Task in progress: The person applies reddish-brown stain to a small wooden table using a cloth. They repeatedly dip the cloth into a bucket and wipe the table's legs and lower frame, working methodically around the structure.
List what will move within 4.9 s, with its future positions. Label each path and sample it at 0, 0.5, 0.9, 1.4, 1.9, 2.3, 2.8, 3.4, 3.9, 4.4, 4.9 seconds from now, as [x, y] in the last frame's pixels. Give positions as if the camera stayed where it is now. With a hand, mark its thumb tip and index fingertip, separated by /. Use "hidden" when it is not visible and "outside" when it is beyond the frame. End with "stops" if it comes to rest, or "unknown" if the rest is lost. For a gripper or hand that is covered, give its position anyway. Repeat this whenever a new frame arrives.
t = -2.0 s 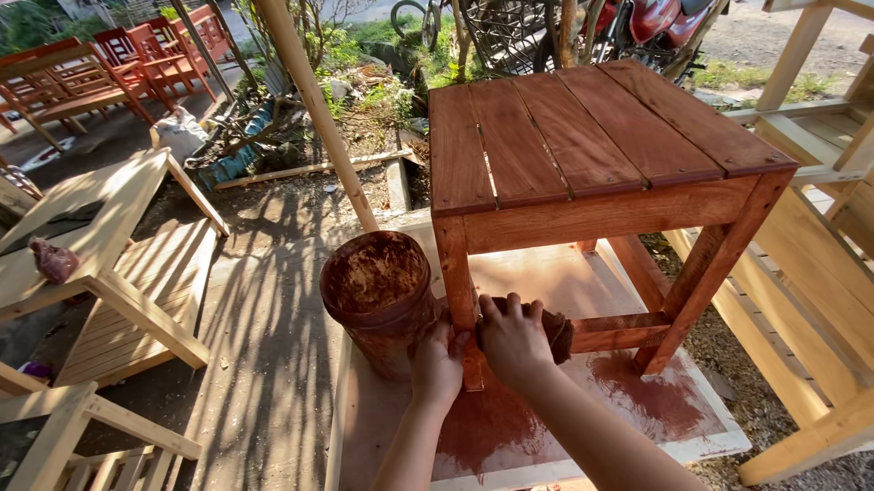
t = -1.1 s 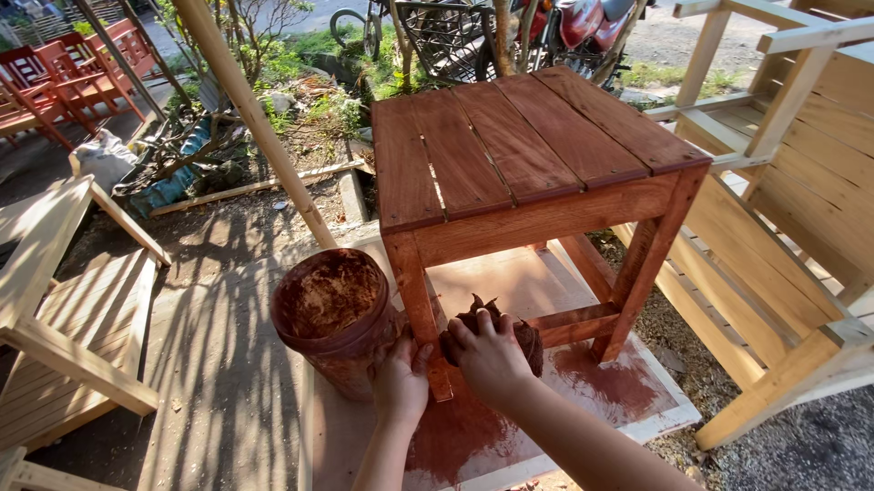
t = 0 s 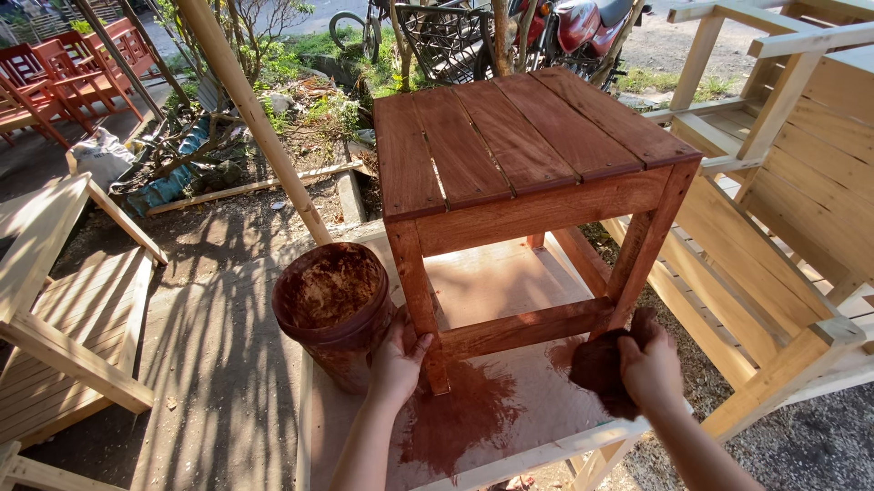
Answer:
small stained wooden table: [523, 207] [533, 220] [539, 228] [485, 220] [487, 213] [481, 216] [486, 213] [486, 218] [529, 228] stops
dark brown staining cloth: [609, 368] [580, 354] [607, 339] [589, 305] [501, 337] [521, 327] [529, 306] [484, 329] [501, 315] [503, 352] [565, 330]
left hand: [433, 329]/[420, 310] [470, 353]/[465, 346] [523, 376]/[500, 362] [550, 367]/[516, 354] [545, 372]/[516, 350] [531, 378]/[503, 361] [536, 367]/[510, 355] [444, 384]/[424, 357] [453, 355]/[418, 344] [449, 356]/[419, 346] [445, 359]/[414, 358]
right hand: [617, 332]/[639, 317] [576, 303]/[608, 303] [587, 309]/[618, 306] [568, 275]/[585, 267] [533, 347]/[520, 347] [529, 346]/[503, 348] [562, 337]/[514, 292] [506, 370]/[490, 317] [479, 278]/[471, 279] [447, 370]/[462, 376] [594, 371]/[573, 351]

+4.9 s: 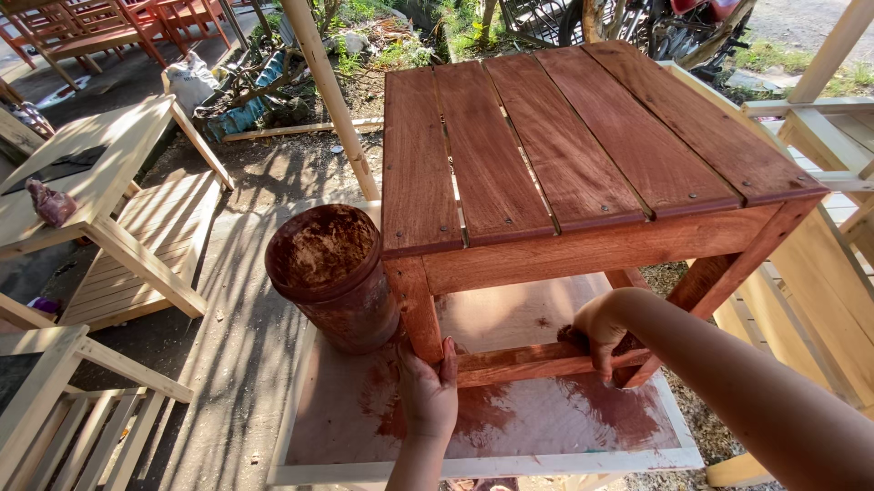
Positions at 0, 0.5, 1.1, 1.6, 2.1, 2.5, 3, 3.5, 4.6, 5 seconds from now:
small stained wooden table: [567, 225] [547, 216] [556, 220] [550, 235] [547, 237] [559, 232] [562, 225] [554, 220] [565, 212] [560, 212]
dark brown staining cloth: [587, 340] [589, 308] [487, 315] [492, 389] [495, 393] [493, 360] [492, 358] [583, 357] [489, 373] [553, 360]
left hand: [451, 344]/[421, 335] [451, 330]/[422, 328] [443, 336]/[416, 311] [430, 356]/[406, 338] [424, 357]/[400, 337] [433, 351]/[404, 333] [436, 334]/[403, 318] [430, 328]/[393, 310] [440, 321]/[410, 307] [439, 320]/[408, 307]
right hand: [607, 391]/[593, 362] [584, 351]/[581, 310] [478, 319]/[479, 315] [436, 398]/[431, 396] [417, 364]/[423, 372] [459, 366]/[447, 369] [457, 388]/[450, 362] [594, 363]/[588, 342] [449, 356]/[430, 354] [579, 361]/[523, 328]

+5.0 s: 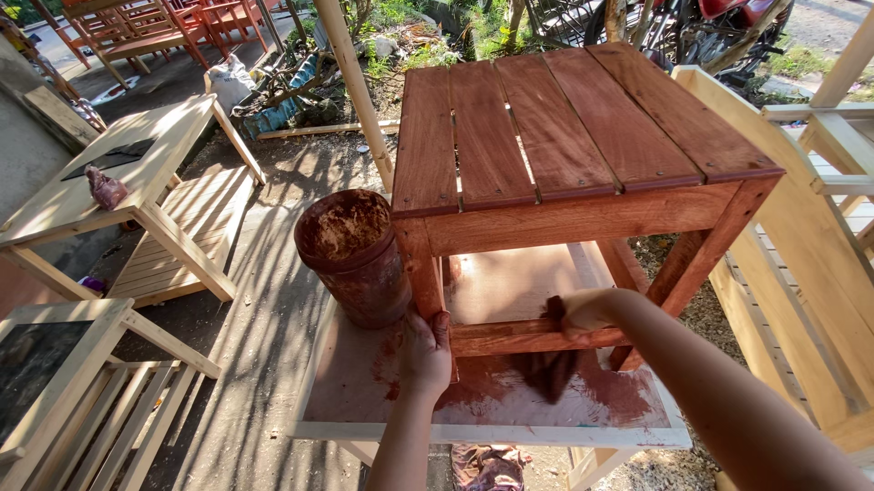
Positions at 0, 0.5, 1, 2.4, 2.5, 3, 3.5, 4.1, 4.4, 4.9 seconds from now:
dark brown staining cloth: [554, 348] [596, 344] [588, 336] [578, 328] [548, 330] [508, 289] [580, 325] [632, 411] [663, 384] [644, 348]
left hand: [447, 303]/[420, 291] [445, 306]/[419, 293] [449, 311]/[416, 294] [448, 302]/[416, 290] [448, 301]/[417, 290] [447, 335]/[425, 322] [534, 328]/[532, 296] [601, 420]/[611, 373] [471, 346]/[442, 323] [442, 305]/[441, 285]
right hand: [579, 350]/[527, 317] [611, 329]/[592, 312] [604, 341]/[579, 296] [569, 341]/[549, 298] [528, 353]/[509, 308] [530, 267]/[513, 256] [655, 328]/[616, 292] [669, 393]/[627, 374] [687, 364]/[667, 348] [642, 326]/[709, 318]

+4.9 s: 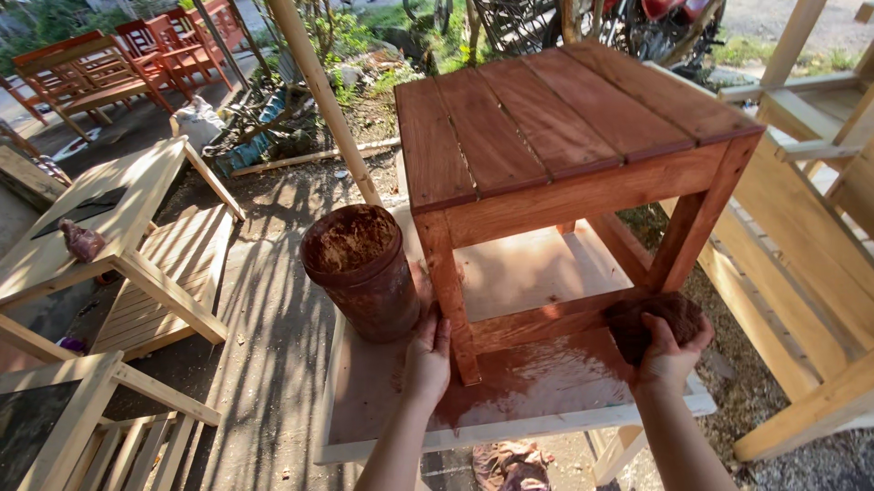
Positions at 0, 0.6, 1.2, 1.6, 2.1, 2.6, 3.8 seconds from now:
dark brown staining cloth: [649, 325] [469, 380] [472, 268] [489, 357] [492, 389] [586, 366] [646, 294]
left hand: [450, 309]/[445, 290] [439, 307]/[456, 291] [424, 300]/[452, 291] [418, 308]/[457, 296] [421, 318]/[450, 305] [419, 316]/[431, 303] [606, 340]/[599, 319]
right hand: [644, 303]/[705, 287] [454, 391]/[477, 345] [439, 293]/[464, 258] [471, 369]/[457, 345] [479, 406]/[480, 365] [598, 361]/[587, 337] [639, 273]/[617, 270]

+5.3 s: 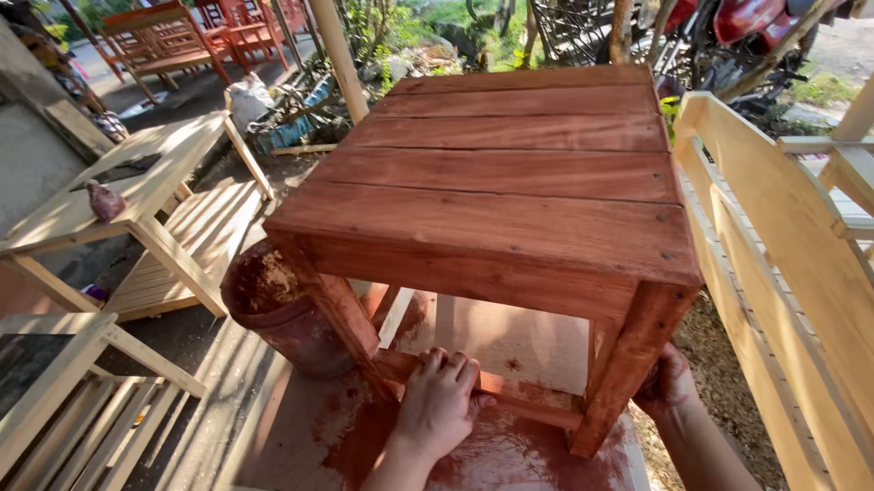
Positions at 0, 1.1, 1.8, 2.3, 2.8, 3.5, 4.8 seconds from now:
small stained wooden table: [505, 245] [525, 251] [547, 258] [549, 252] [549, 244] [544, 253] [524, 253]
dark brown staining cloth: [650, 378] [498, 348] [459, 382] [554, 374] [579, 373] [499, 379] [613, 389]
left hand: [498, 400]/[470, 368] [410, 363]/[372, 340] [420, 383]/[391, 366] [415, 380]/[390, 353] stops
right hand: [645, 322]/[619, 314] [500, 337]/[509, 305] [417, 388]/[414, 395] [504, 371]/[510, 387] [529, 359]/[532, 379] [455, 375]/[455, 383] [612, 419]/[618, 348]

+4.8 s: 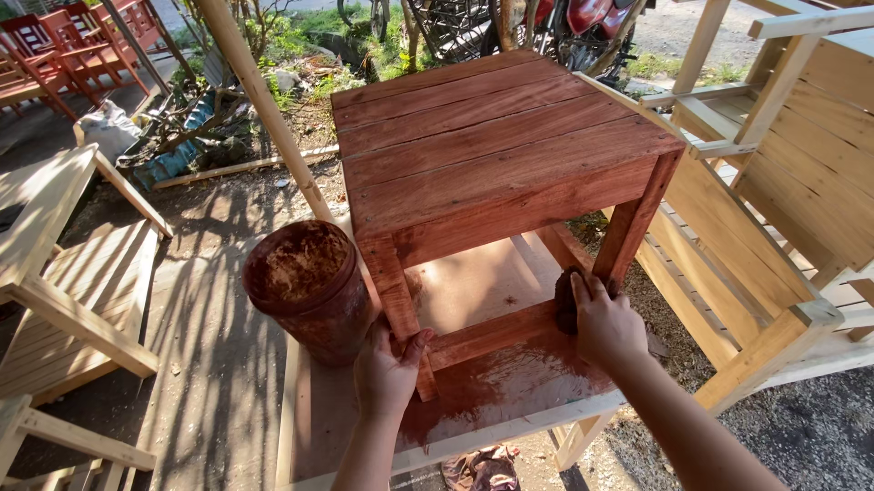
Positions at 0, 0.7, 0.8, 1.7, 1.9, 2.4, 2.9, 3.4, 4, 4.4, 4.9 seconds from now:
small stained wooden table: [498, 205] [509, 200] [509, 199] [497, 200] [498, 198] [511, 194] [511, 188] [498, 199] [514, 193] [509, 193] [500, 199]
dark brown staining cloth: [580, 303] [569, 312] [546, 320] [564, 370] [619, 327] [584, 315] [442, 372] [572, 362] [587, 331] [436, 384] [646, 321]
left hand: [432, 332]/[403, 322] [413, 334]/[413, 318] [413, 335]/[413, 317] [406, 331]/[403, 316] [404, 333]/[401, 318] [409, 341]/[407, 323] [404, 338]/[399, 321] stops
right hand: [586, 326]/[577, 271] [542, 333]/[556, 293] [520, 336]/[532, 301] [566, 379]/[579, 332] [642, 292]/[642, 283] [587, 290]/[630, 295] [428, 357]/[469, 350] [588, 323]/[580, 328] [612, 310]/[624, 317] [415, 373]/[443, 361] [668, 294]/[690, 296]

